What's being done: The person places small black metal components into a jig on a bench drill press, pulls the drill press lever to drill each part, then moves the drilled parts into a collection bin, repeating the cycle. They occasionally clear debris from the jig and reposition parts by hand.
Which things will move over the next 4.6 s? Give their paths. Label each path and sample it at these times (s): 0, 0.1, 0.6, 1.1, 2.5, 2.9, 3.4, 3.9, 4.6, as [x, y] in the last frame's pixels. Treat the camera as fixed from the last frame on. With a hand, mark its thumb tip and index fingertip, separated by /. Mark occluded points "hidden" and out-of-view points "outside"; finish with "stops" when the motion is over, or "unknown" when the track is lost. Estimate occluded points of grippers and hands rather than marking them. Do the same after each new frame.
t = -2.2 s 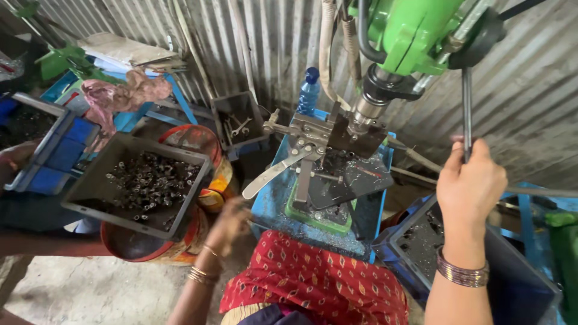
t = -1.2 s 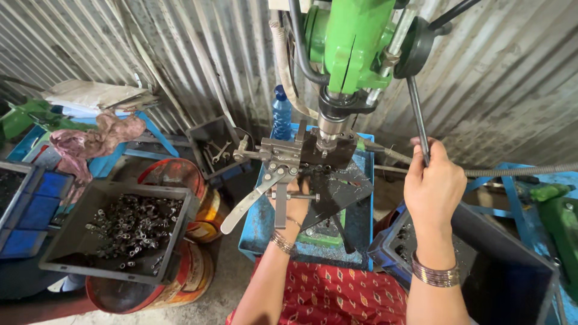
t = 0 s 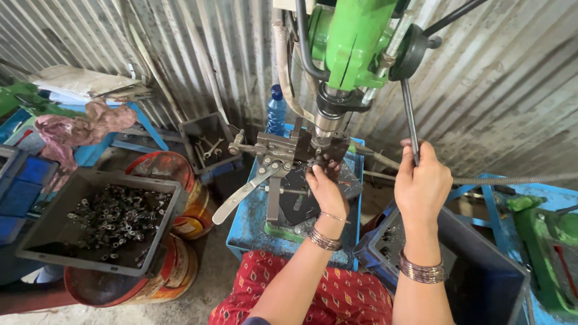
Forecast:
drill press feed lever: [409, 114] [411, 114] [421, 112] [438, 108] [445, 113] [440, 102] [443, 99] stops
toggle clamp with silver handle: [236, 199] [236, 199] [236, 199] [236, 199] [264, 168] [267, 164] [272, 162] stops
small black metal component: [319, 162] [319, 159] [325, 152] [335, 148] hidden hidden hidden hidden hidden
left hand: [316, 165]/[317, 157] [315, 164]/[315, 157] [320, 155]/[331, 151] [334, 152]/[322, 146] [288, 153]/[282, 127] [291, 154]/[285, 130] [295, 150]/[290, 129] stops
right hand: [408, 146]/[407, 145] [410, 145]/[408, 144] [419, 143]/[417, 142] [435, 140]/[434, 139] [440, 141]/[435, 137] [436, 121]/[443, 105] [438, 117]/[448, 98] [443, 112]/[450, 94] [442, 110]/[451, 93]

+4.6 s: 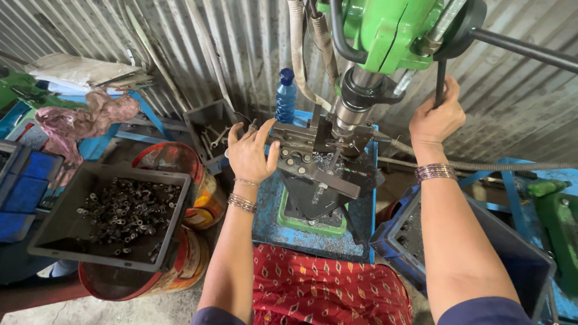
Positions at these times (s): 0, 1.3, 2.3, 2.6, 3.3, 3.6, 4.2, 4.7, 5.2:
drill press feed lever: [441, 82] [441, 79] [443, 68] [437, 86] [438, 82] [448, 80] [454, 81] [440, 86] [441, 86]
toggle clamp with silver handle: [254, 155] [257, 155] [260, 151] [254, 167] [258, 181] stops
small black metal component: hidden hidden hidden hidden [337, 136] [328, 209] hidden hidden hidden
left hand: [278, 140]/[272, 119] [279, 138]/[274, 117] [285, 136]/[276, 116] [270, 148]/[243, 131] [327, 125]/[340, 123] [328, 219]/[334, 201] [236, 201]/[235, 187] [338, 150]/[328, 141] [344, 167]/[338, 157]
right hand: [438, 96]/[448, 76] [440, 86]/[448, 67] [445, 69]/[450, 49] [435, 115]/[443, 100] [441, 121]/[440, 115] [449, 124]/[447, 114] [456, 130]/[449, 120] [441, 126]/[439, 118] [443, 126]/[440, 118]

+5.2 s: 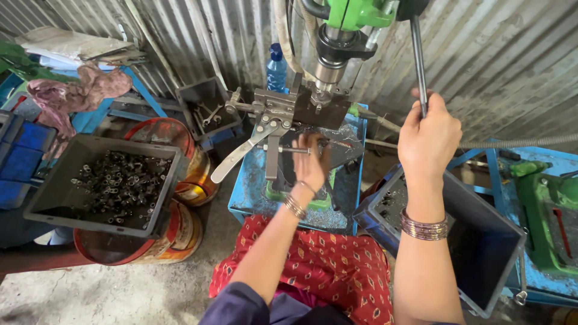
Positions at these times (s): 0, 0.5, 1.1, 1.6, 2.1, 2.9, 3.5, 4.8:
drill press feed lever: [418, 60] [423, 62] [426, 63] [430, 66] [426, 56] [426, 53] [426, 51] [424, 47]
toggle clamp with silver handle: [234, 157] [234, 157] [234, 157] [242, 127] [247, 122] [246, 123] [247, 122] [251, 119]
small black metal component: [322, 144] [317, 122] [317, 114] hidden hidden hidden hidden hidden
left hand: [326, 148]/[322, 138] [320, 122]/[305, 111] [301, 156]/[294, 139] [267, 111]/[260, 88] [271, 110]/[260, 93] [271, 107]/[263, 93] [272, 106]/[264, 91] [274, 102]/[267, 88]
right hand: [419, 102]/[417, 94] [423, 103]/[420, 94] [424, 104]/[423, 95] [428, 106]/[427, 97] [420, 80]/[428, 64] [419, 69]/[432, 51] [423, 66]/[432, 48] [424, 58]/[428, 40]

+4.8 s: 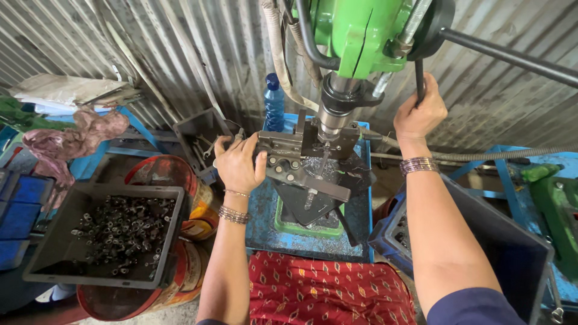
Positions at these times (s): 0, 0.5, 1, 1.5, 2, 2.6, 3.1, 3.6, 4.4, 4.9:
toggle clamp with silver handle: [243, 166] [244, 165] [245, 163] [245, 160] [244, 163] [242, 192] stops
small black metal component: hidden hidden hidden hidden hidden [322, 139] [346, 229] hidden hidden hidden
left hand: [266, 149]/[258, 134] [266, 148]/[257, 133] [266, 146]/[258, 131] [266, 146]/[258, 130] [269, 146]/[252, 120] [314, 136]/[335, 128] [352, 242]/[351, 219] [183, 220]/[146, 212] [296, 166]/[291, 164] [340, 153]/[349, 158]
right hand: [420, 91]/[423, 73] [421, 87]/[423, 69] [421, 82]/[422, 65] [419, 71]/[422, 51] [415, 83]/[417, 65] [422, 128]/[426, 114] [426, 125]/[430, 122] [433, 127]/[430, 118] [422, 129]/[422, 117] [419, 128]/[417, 120]

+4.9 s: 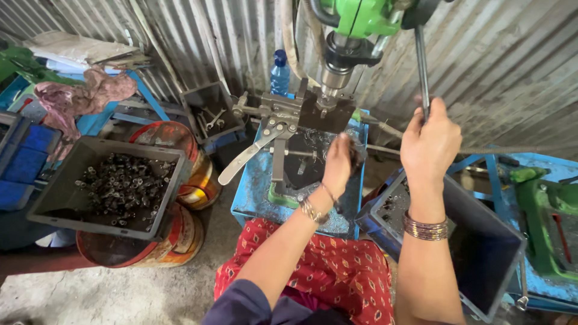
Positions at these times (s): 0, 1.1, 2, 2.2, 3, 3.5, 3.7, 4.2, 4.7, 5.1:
drill press feed lever: [423, 69] [421, 70] [435, 67] [435, 63] [426, 57] [423, 59] [424, 58] [425, 55] stops
toggle clamp with silver handle: [241, 160] [241, 160] [248, 127] stops
left hand: [341, 135]/[349, 140] [330, 122]/[339, 121] [272, 100]/[260, 77] [270, 101]/[261, 80] [256, 89]/[249, 82] stops
right hand: [420, 109]/[419, 101] [419, 110]/[416, 104] [424, 101]/[430, 121] [425, 80]/[437, 98] [419, 61]/[424, 59] [419, 61]/[427, 56] [419, 60]/[427, 55] [420, 56]/[427, 52] stops

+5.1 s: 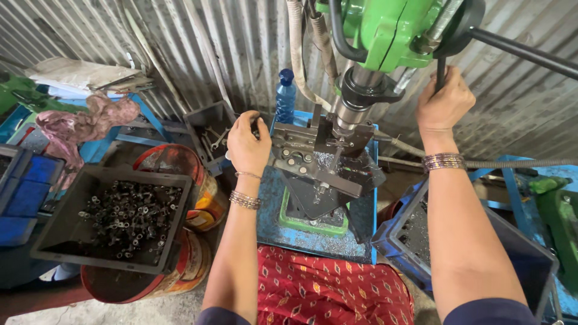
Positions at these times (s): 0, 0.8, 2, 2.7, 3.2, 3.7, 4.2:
drill press feed lever: [441, 74] [440, 73] [442, 88] [446, 83] [454, 86] [436, 102] [436, 102]
toggle clamp with silver handle: [255, 158] [255, 159] [252, 193] stops
left hand: [260, 120]/[255, 114] [258, 120]/[254, 115] [314, 148]/[330, 139] [300, 251]/[304, 235] [196, 230]/[156, 223] [273, 261]/[263, 242] [275, 265]/[267, 250]
right hand: [436, 78]/[440, 74] [435, 73]/[441, 70] [433, 111]/[440, 121] [440, 107]/[451, 122] [448, 107]/[453, 113] [496, 84]/[496, 88] [519, 103]/[515, 105]

